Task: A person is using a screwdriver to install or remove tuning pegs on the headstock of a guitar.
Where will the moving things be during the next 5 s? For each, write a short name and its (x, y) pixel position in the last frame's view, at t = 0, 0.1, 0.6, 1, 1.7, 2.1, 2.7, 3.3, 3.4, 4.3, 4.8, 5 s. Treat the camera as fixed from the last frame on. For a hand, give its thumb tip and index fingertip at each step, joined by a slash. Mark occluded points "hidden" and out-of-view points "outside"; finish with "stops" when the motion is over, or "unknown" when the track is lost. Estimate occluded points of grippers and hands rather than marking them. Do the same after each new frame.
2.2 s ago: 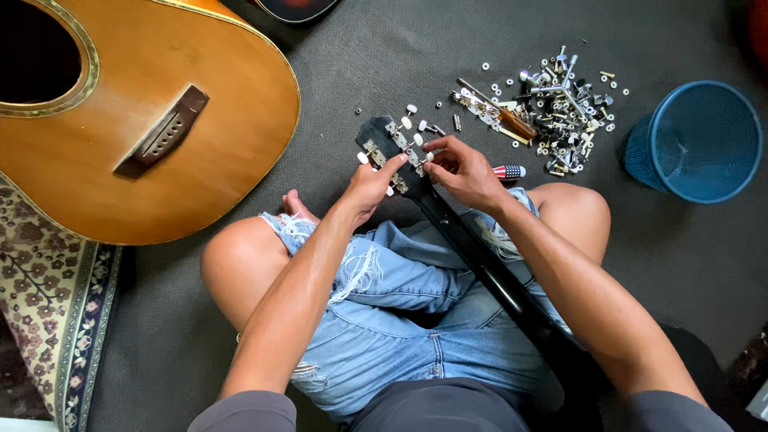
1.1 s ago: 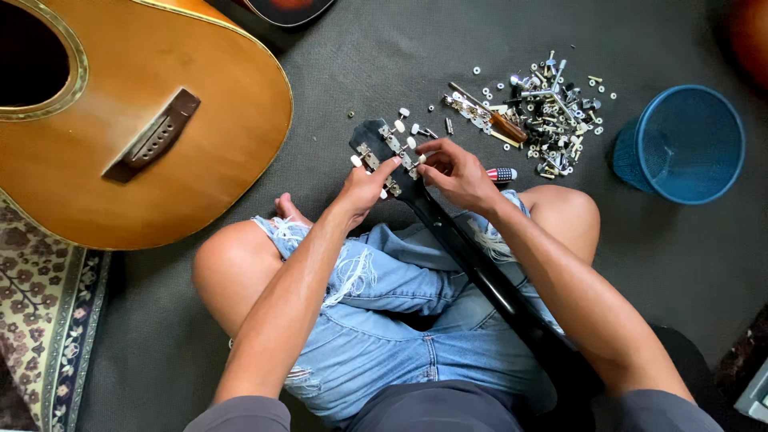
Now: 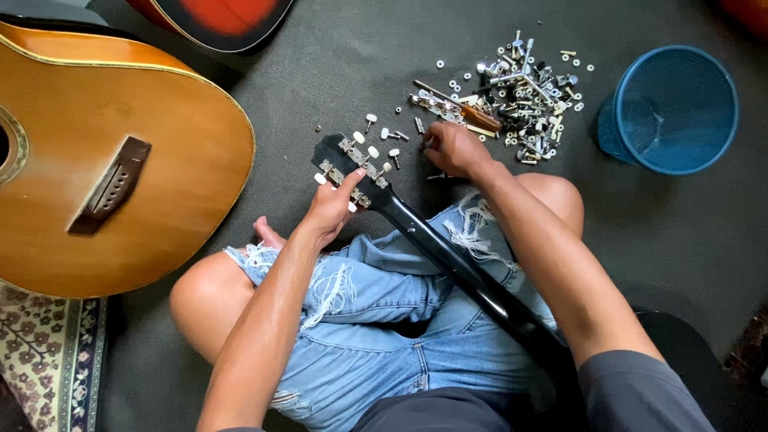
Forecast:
right hand: (429, 154)/(426, 144) (421, 155)/(423, 146) (423, 154)/(425, 146) (426, 151)/(424, 142) (512, 106)/(508, 100) (552, 93)/(548, 92) (539, 117)/(536, 109) (535, 106)/(530, 93) (529, 108)/(526, 97) (527, 100)/(526, 95) (568, 116)/(566, 116) (553, 118)/(554, 114)

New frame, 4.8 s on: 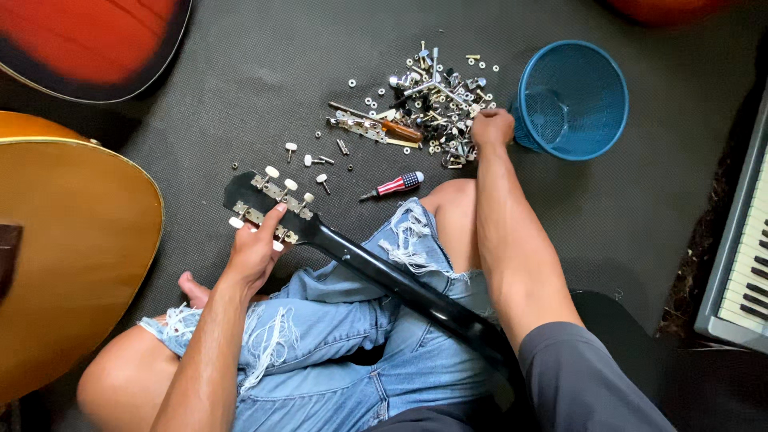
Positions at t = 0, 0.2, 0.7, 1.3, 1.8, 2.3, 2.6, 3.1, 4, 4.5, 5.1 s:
small brass tuner gear: (349, 168) (349, 168) (349, 168) (349, 168) (349, 168) (349, 168) (349, 168) (349, 168) (318, 171) (327, 200) (313, 208)
right hand: (484, 113)/(482, 114) (471, 117)/(471, 113) (461, 115)/(460, 108) (462, 116)/(458, 114) (457, 108)/(461, 100) (444, 110)/(446, 103) (438, 109)/(439, 102) (363, 135)/(359, 131) (324, 177)/(314, 167) (332, 208)/(319, 190) (314, 217)/(310, 201)

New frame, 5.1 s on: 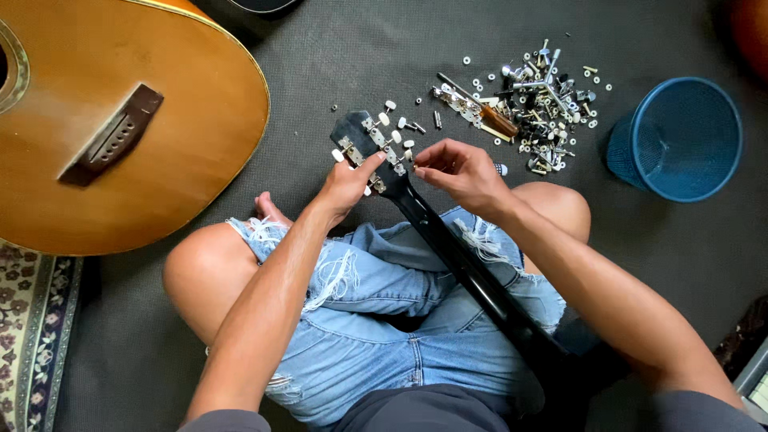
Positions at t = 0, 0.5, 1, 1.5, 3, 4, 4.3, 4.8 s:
brown-handled screwdriver: (484, 109) (484, 109) (484, 109) (520, 98) (489, 100) (480, 121) stops
right hand: (417, 174)/(417, 158) (422, 168)/(420, 155) (484, 129)/(479, 119) (477, 133)/(474, 126) (483, 123)/(491, 116) (564, 122)/(563, 114) (554, 124)/(556, 116) (551, 118)/(554, 114)

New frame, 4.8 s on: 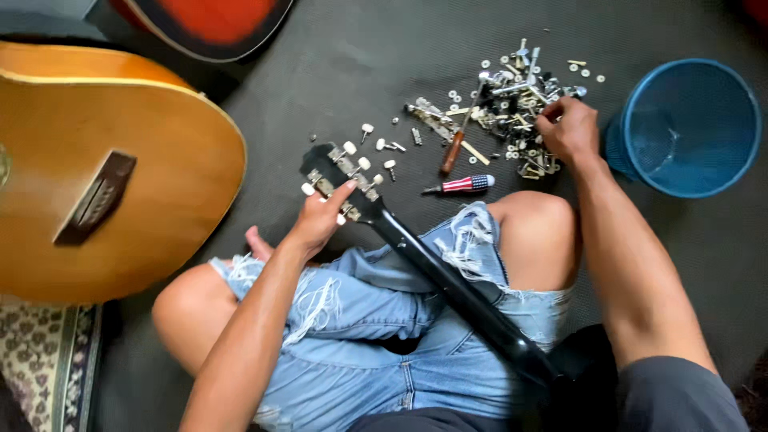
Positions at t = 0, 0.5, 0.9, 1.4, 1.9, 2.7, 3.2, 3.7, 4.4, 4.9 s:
black guitar: (456, 288) (452, 293) (454, 295) (451, 294) (446, 298) (440, 293) (439, 295) (440, 293) (442, 297) (456, 295)
small brass tuner gear: hidden (445, 143) (402, 203) (394, 205) (377, 185) (362, 195) (358, 196) (358, 194) (359, 194) (364, 193)
right hand: (538, 120)/(541, 115) (452, 149)/(446, 127) (408, 213)/(406, 191) (397, 220)/(397, 198) (382, 187)/(380, 172) (368, 199)/(365, 188) (362, 198)/(362, 185) (362, 198)/(360, 186) (363, 198)/(364, 187) (368, 200)/(368, 189)

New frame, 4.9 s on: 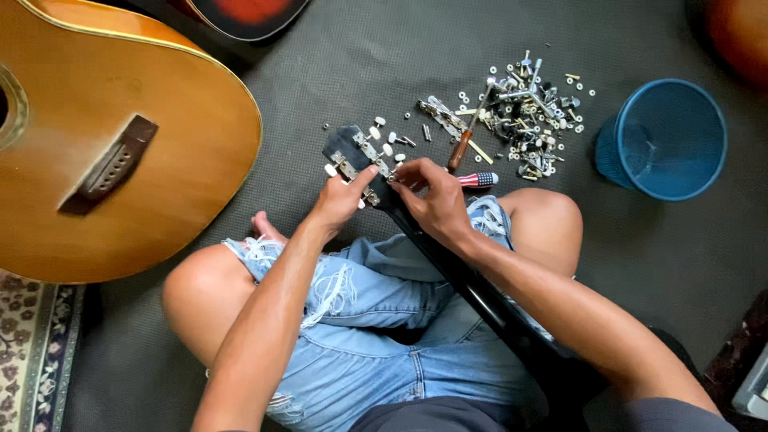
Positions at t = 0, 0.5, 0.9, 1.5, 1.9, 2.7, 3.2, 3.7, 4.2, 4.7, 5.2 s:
black guitar: (473, 281) (468, 285) (469, 282) (466, 276) (463, 275) (460, 276) (458, 273) (460, 271) (461, 275) (465, 274) (467, 278)
right hand: (393, 186)/(396, 174) (397, 188)/(391, 184) (406, 190)/(398, 181) (432, 159)/(430, 150) (398, 185)/(397, 177) (470, 127)/(469, 120) (472, 132)/(472, 129) (452, 133)/(452, 129) (455, 132)/(453, 127) (472, 124)/(463, 107) (506, 123)/(502, 118)

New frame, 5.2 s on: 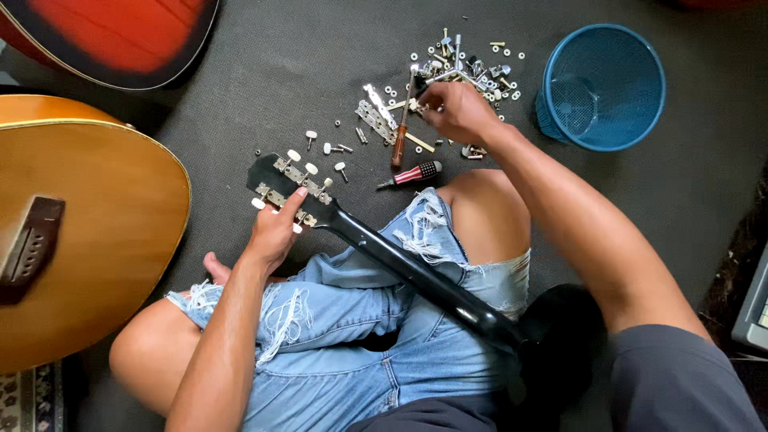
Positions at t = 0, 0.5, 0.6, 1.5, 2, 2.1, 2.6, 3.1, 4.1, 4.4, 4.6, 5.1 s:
left hand: (303, 189)/(312, 185) (312, 183)/(307, 184) (309, 182)/(304, 183) (308, 186)/(301, 185) (309, 182)/(303, 178) (309, 182)/(302, 181) (313, 184)/(308, 185) stops
right hand: (426, 112)/(422, 107) (422, 149)/(422, 146) (419, 151)/(419, 148) (395, 170)/(401, 163) (407, 188)/(404, 172) (406, 190)/(401, 174) (417, 150)/(417, 143) (478, 129)/(478, 113) (435, 159)/(438, 127) (460, 119)/(452, 113) (481, 114)/(473, 98) (494, 124)/(487, 104)

